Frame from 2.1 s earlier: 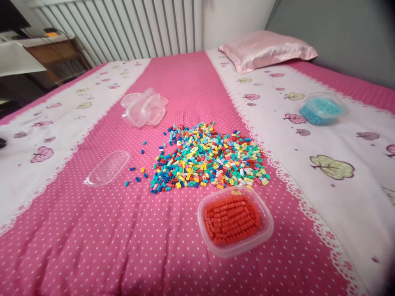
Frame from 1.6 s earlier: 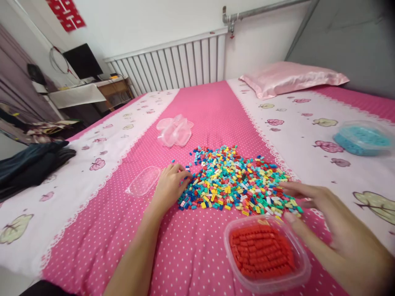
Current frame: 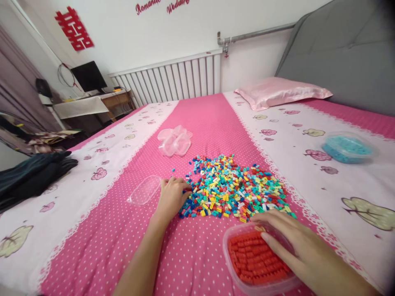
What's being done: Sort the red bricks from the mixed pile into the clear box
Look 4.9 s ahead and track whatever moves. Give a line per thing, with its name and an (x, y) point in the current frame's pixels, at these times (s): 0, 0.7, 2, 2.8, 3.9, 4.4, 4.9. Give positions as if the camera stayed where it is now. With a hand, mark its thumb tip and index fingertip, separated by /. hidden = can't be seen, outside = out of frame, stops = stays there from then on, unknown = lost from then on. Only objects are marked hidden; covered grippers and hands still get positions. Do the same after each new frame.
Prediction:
left hand: (191, 192)/(192, 192) (209, 188)/(211, 188) (255, 285)/(264, 281) outside/(265, 281) outside/(265, 281) outside/(266, 277) unknown
right hand: (263, 230)/(251, 222) (271, 228)/(256, 229) (279, 254)/(273, 268) (278, 257)/(271, 269) (279, 252)/(268, 263) (274, 251)/(270, 265) (282, 245)/(276, 261)

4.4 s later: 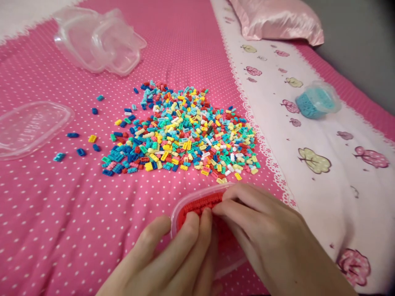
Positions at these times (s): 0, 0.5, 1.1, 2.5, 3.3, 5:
right hand: (228, 209)/(221, 227) (239, 203)/(228, 221) (249, 211)/(235, 225) (250, 213)/(239, 229) (250, 211)/(247, 231) (247, 212)/(242, 226)

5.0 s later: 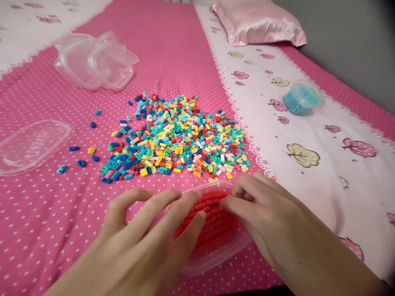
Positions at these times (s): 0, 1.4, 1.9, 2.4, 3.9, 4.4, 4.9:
right hand: (237, 209)/(232, 223) (250, 154)/(235, 150) (225, 153)/(213, 141) (225, 153)/(212, 142) (230, 200)/(213, 195) (231, 204)/(213, 208) (232, 206)/(213, 211)

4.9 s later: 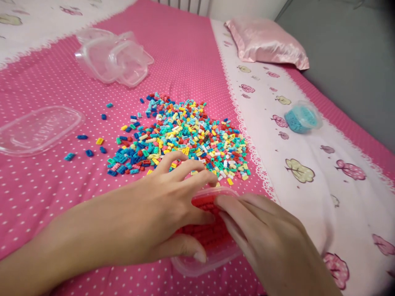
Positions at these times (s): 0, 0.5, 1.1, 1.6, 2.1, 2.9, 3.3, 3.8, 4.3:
left hand: (206, 252)/(207, 227) (205, 248)/(208, 227) (203, 248)/(203, 228) (205, 248)/(205, 224) (206, 246)/(201, 224) (208, 238)/(206, 216) (209, 238)/(207, 220) (207, 235)/(211, 219) (206, 233)/(213, 218)
right hand: (235, 209)/(215, 212) (233, 208)/(215, 215) (234, 213)/(217, 210) (227, 207)/(216, 215) (229, 206)/(215, 212) (227, 202)/(223, 222) (237, 206)/(222, 215) (233, 202)/(224, 213) (237, 213)/(223, 217)

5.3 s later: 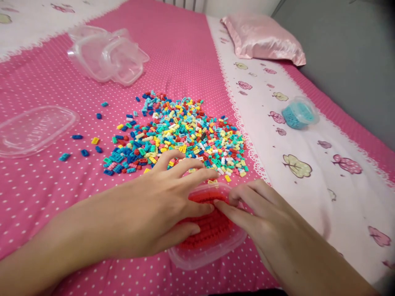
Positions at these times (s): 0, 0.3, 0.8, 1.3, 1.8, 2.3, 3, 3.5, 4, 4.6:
left hand: (203, 221)/(211, 217) (202, 224)/(203, 219) (201, 226)/(199, 222) (203, 226)/(203, 220) (203, 225)/(194, 223) (205, 220)/(215, 218) (200, 220)/(220, 215) (198, 218)/(212, 207) (203, 218)/(217, 206) (180, 151)/(187, 144)
right hand: (235, 211)/(220, 215) (243, 215)/(221, 215) (222, 194)/(216, 200) (220, 193)/(220, 204) (222, 192)/(219, 204) (230, 195)/(218, 201) (244, 193)/(223, 204) (236, 201)/(219, 211) (257, 187)/(231, 197) (250, 155)/(239, 146)

